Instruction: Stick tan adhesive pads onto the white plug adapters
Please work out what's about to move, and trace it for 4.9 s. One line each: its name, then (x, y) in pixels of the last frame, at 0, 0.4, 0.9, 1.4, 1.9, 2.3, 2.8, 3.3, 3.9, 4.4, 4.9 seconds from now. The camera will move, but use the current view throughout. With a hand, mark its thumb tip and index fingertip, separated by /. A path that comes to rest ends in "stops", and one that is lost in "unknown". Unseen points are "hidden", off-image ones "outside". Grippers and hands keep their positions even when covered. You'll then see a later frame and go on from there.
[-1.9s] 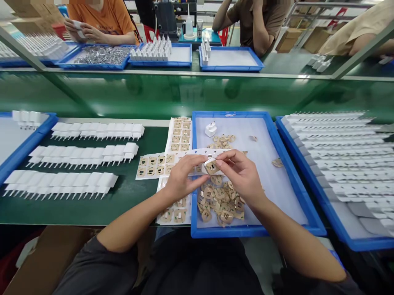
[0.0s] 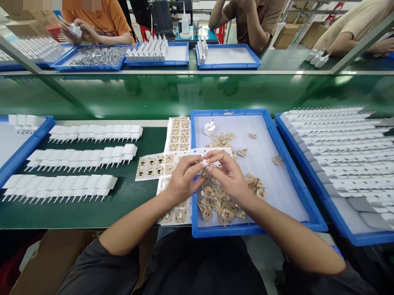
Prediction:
white plug adapter: (204, 166) (207, 166) (199, 158) (121, 173) (118, 184) stops
white plug adapter: (209, 128) (209, 128) (209, 128) (209, 128) (209, 128) (209, 128) (209, 128) (209, 128) (216, 126) (203, 160) (204, 156)
white backing strip of tan pads: (172, 164) (172, 164) (172, 164) (182, 169) (190, 169) (198, 171) (195, 169) (199, 168) (197, 172) stops
tan adhesive pad: (207, 171) (209, 171) (233, 154) hidden hidden hidden hidden hidden hidden hidden hidden
tan adhesive pad: hidden hidden hidden hidden hidden (204, 172) (203, 171) (228, 143) (224, 143) (208, 171) (212, 167)
left hand: (206, 174)/(206, 167) (206, 176)/(207, 164) (199, 165)/(197, 151) (128, 171)/(125, 161) (167, 169)/(165, 154) (200, 171)/(199, 160) (200, 170)/(201, 155) (201, 165)/(204, 150) (218, 130)/(213, 121) (208, 171)/(207, 153) (205, 166)/(200, 150)
right hand: (208, 167)/(207, 165) (212, 166)/(207, 163) (236, 153)/(236, 150) (226, 155)/(226, 151) (212, 155)/(208, 149) (220, 157)/(215, 152) (206, 171)/(202, 167) (236, 149)/(234, 145) (231, 147)/(228, 145) (213, 174)/(209, 171) (215, 162)/(216, 160)

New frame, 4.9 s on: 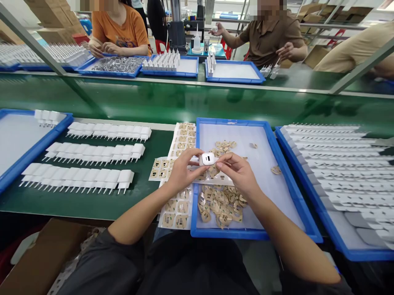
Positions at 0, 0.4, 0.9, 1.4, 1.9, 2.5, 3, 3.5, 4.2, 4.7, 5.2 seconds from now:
white plug adapter: (207, 159) (210, 165) (210, 166) (210, 167) (209, 163) (210, 163) (210, 166) (209, 164) (210, 167) (196, 158) (131, 180)
white backing strip of tan pads: (201, 175) (201, 175) (201, 175) (201, 175) (201, 175) (201, 175) (201, 175) (201, 175) (201, 175) (201, 175) (192, 174)
tan adhesive pad: (214, 170) (213, 167) (213, 167) (212, 168) (210, 165) (214, 168) (212, 171) (210, 166) (211, 170) (235, 149) hidden
left hand: (207, 168)/(204, 153) (210, 174)/(207, 160) (211, 174)/(209, 161) (211, 174)/(209, 162) (209, 172)/(205, 160) (209, 173)/(211, 165) (209, 174)/(210, 164) (209, 172)/(207, 161) (210, 175)/(211, 163) (201, 161)/(200, 148) (140, 176)/(134, 167)
right hand: (218, 164)/(218, 164) (219, 162)/(221, 161) (218, 163)/(220, 160) (216, 165)/(219, 161) (216, 165)/(215, 155) (209, 169)/(213, 162) (216, 164)/(213, 162) (212, 168)/(211, 160) (217, 167)/(214, 162) (238, 155)/(236, 149) (220, 165)/(218, 161)

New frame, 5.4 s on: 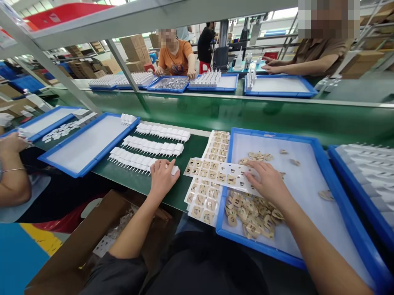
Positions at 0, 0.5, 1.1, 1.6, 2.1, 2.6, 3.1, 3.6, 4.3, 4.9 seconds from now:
white plug adapter: hidden hidden hidden hidden hidden hidden hidden hidden (352, 204) (248, 168)
white backing strip of tan pads: (222, 175) (230, 177) (234, 177) (235, 179) (234, 179) (233, 179) (244, 186) (237, 181) stops
tan adhesive pad: hidden hidden (235, 182) (235, 182) (235, 182) (245, 182) (277, 158) (276, 162) (267, 170) (256, 179)
left hand: (177, 169)/(174, 161) (227, 180)/(231, 160) (242, 178)/(242, 167) (243, 176)/(242, 165) (242, 177)/(242, 166) (241, 177)/(241, 165) (255, 175)/(254, 159) outside (359, 219)/(344, 181) (250, 176)/(248, 159)
right hand: (247, 173)/(246, 164) (254, 172)/(247, 166) (245, 180)/(242, 176) (249, 183)/(246, 178) (251, 186)/(244, 176) (255, 186)/(245, 180) (293, 160)/(280, 153) (287, 163)/(278, 160) (284, 167)/(277, 163) (266, 178)/(258, 176)

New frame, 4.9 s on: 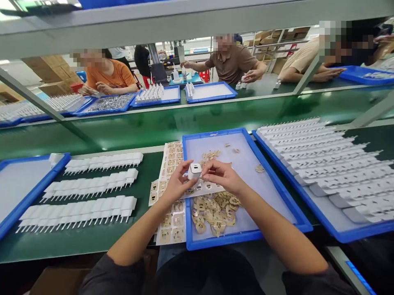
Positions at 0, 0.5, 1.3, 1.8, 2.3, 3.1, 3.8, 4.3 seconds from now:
tan adhesive pad: (200, 180) (197, 177) (196, 176) (195, 176) (195, 176) (193, 176) (194, 181) (209, 164)
left hand: (198, 178)/(193, 162) (192, 178)/(195, 163) (196, 181)/(194, 168) (196, 181)/(195, 168) (195, 181)/(194, 169) (193, 181)/(187, 175) (194, 183)/(189, 176) (195, 182)/(188, 170)
right hand: (204, 177)/(202, 176) (199, 171)/(201, 172) (198, 170)/(201, 170) (197, 171)/(200, 170) (198, 171)/(200, 169) (189, 182)/(189, 171) (194, 175)/(192, 174) (211, 161)/(209, 159)

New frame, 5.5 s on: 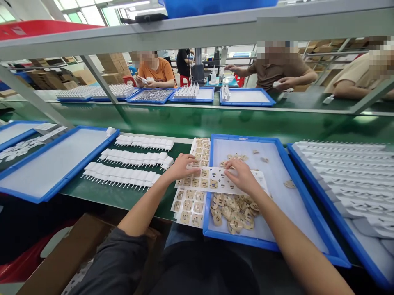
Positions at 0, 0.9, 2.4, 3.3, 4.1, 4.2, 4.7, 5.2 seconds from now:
white plug adapter: hidden hidden (303, 172) (222, 170) stops
tan adhesive pad: hidden (226, 176) hidden (225, 174) (224, 172) (224, 172) (223, 173) (221, 169)
left hand: (199, 169)/(198, 163) (215, 169)/(210, 165) (302, 180)/(296, 159) (221, 177)/(223, 165) (223, 180)/(223, 165) (223, 180)/(223, 165) (223, 181)/(224, 166) (220, 178)/(220, 163)
right hand: (225, 170)/(226, 170) (232, 175)/(228, 172) (249, 158)/(247, 157) (228, 168)/(229, 171) (228, 167)/(229, 169) (228, 167)/(229, 169) (227, 169)/(228, 170) (224, 171)/(222, 164)

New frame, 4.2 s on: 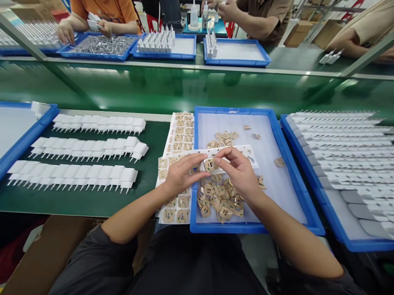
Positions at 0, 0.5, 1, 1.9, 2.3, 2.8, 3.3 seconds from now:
white plug adapter: (208, 165) (207, 165) (205, 162) (209, 163) (209, 165) (198, 154) (163, 130)
tan adhesive pad: (211, 165) (209, 166) (206, 162) (209, 168) (211, 167) (217, 180) hidden
left hand: (209, 175)/(209, 157) (209, 176)/(210, 159) (206, 172)/(204, 155) (206, 175)/(210, 163) (207, 174)/(209, 160) (195, 162)/(196, 145) (164, 131)/(160, 124)
right hand: (216, 159)/(216, 159) (214, 161)/(215, 159) (210, 166)/(208, 153) (213, 162)/(210, 160) (214, 163)/(211, 157) (222, 184)/(221, 185) (218, 170)/(217, 167)

